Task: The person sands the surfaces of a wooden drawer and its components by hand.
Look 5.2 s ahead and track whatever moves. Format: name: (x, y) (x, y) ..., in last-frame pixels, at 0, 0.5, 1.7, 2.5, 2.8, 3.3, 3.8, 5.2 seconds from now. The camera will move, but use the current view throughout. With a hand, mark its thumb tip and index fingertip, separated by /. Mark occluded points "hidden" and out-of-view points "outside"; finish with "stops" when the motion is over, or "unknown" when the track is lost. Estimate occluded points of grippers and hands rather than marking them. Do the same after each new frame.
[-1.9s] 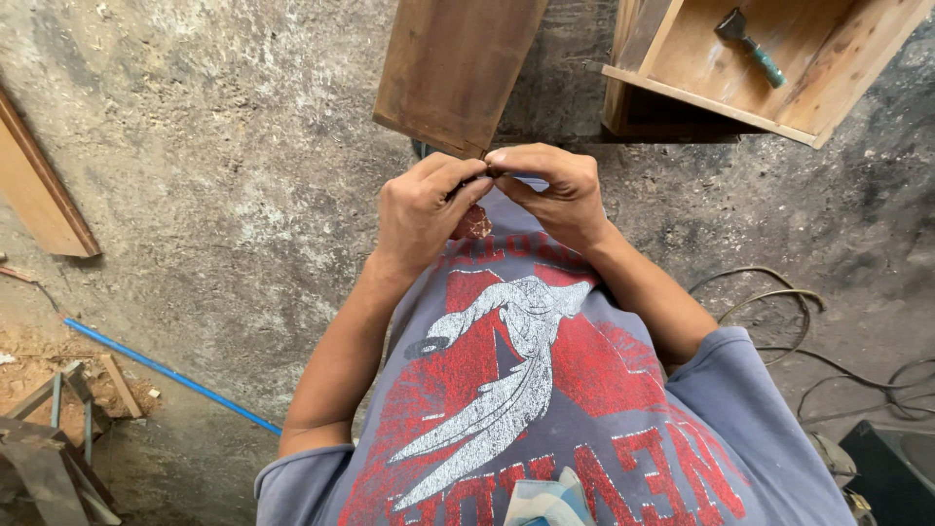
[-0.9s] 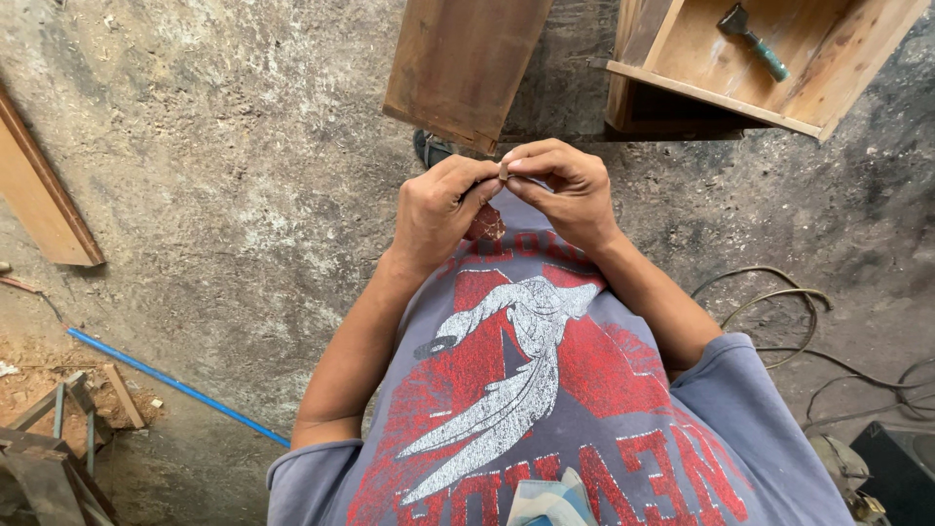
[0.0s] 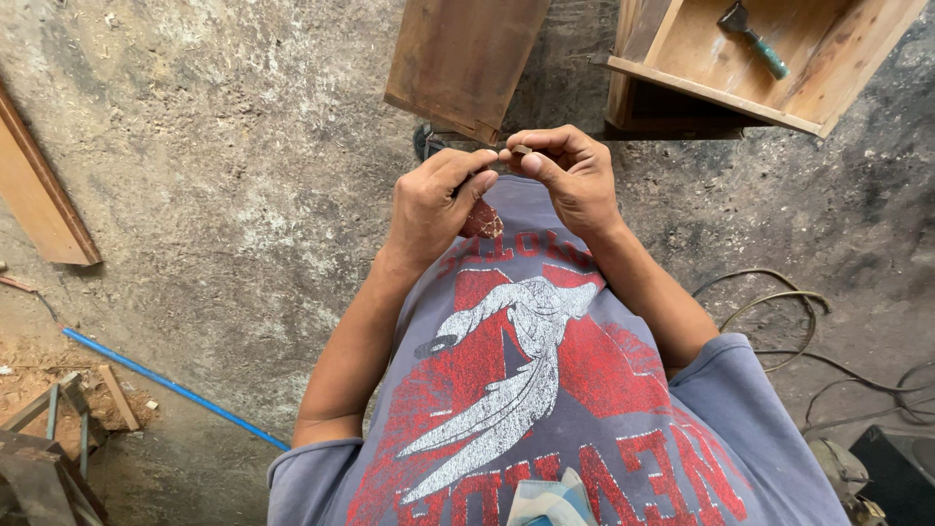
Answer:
reddish-brown worn sandpaper: (482, 219) (489, 218) (479, 198) (470, 193) (469, 193) (462, 181) (462, 184) (478, 187)
small brown wood chip: (520, 150) (512, 159) (502, 148) (494, 157) (503, 157) (484, 133) (484, 134) (495, 133)
left hand: (494, 175)/(492, 153) (503, 171)/(498, 154) (491, 162)/(489, 144) (475, 154)/(480, 140) (477, 153)/(467, 132) (469, 139)/(467, 117) (470, 141)/(466, 117) (487, 136)/(481, 126)
right hand: (528, 158)/(526, 142) (522, 169)/(518, 147) (507, 155)/(509, 138) (506, 169)/(499, 157) (509, 171)/(507, 146) (490, 147)/(499, 126) (488, 152)/(500, 123) (497, 143)/(510, 125)

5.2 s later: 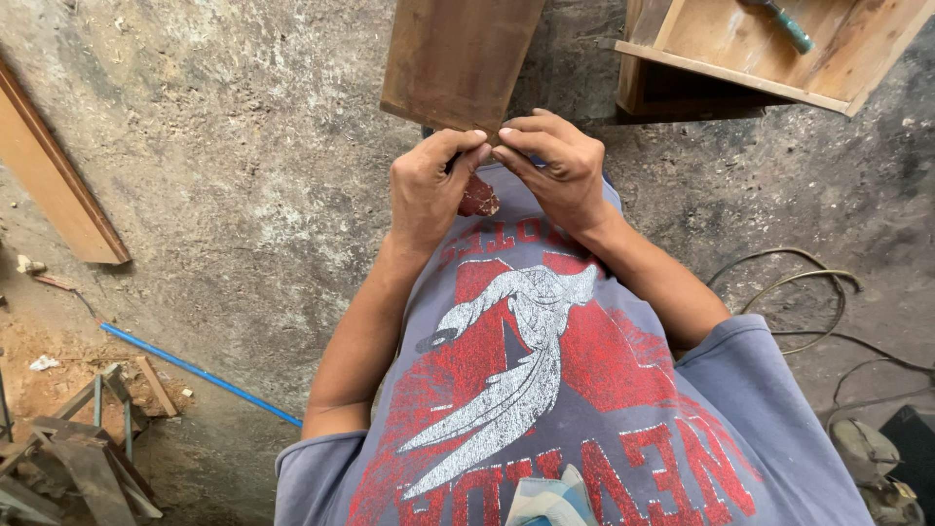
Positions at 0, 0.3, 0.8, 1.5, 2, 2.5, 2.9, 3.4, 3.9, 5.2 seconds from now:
reddish-brown worn sandpaper: (478, 197) (472, 197) (468, 204) (450, 206) (492, 247) (685, 370) (717, 394) (534, 369) (175, 266) hidden
small brown wood chip: (494, 142) (490, 142) (487, 146) (498, 178) (600, 265) (744, 351) (773, 374) (579, 328) (157, 217) hidden
left hand: (485, 145)/(479, 135) (479, 146)/(473, 134) (471, 148)/(472, 135) (459, 156)/(465, 129) (509, 206)/(518, 179) (737, 360)/(740, 345) (773, 391)/(768, 379) (569, 350)/(572, 340) (164, 223)/(169, 212) unknown
right hand: (497, 151)/(509, 133) (494, 150)/(504, 137) (493, 157)/(507, 137) (503, 190)/(511, 173) (613, 269)/(615, 255) (743, 357)/(753, 343) (764, 375)/(774, 360) (589, 325)/(591, 311) (166, 238)/(144, 220) unknown

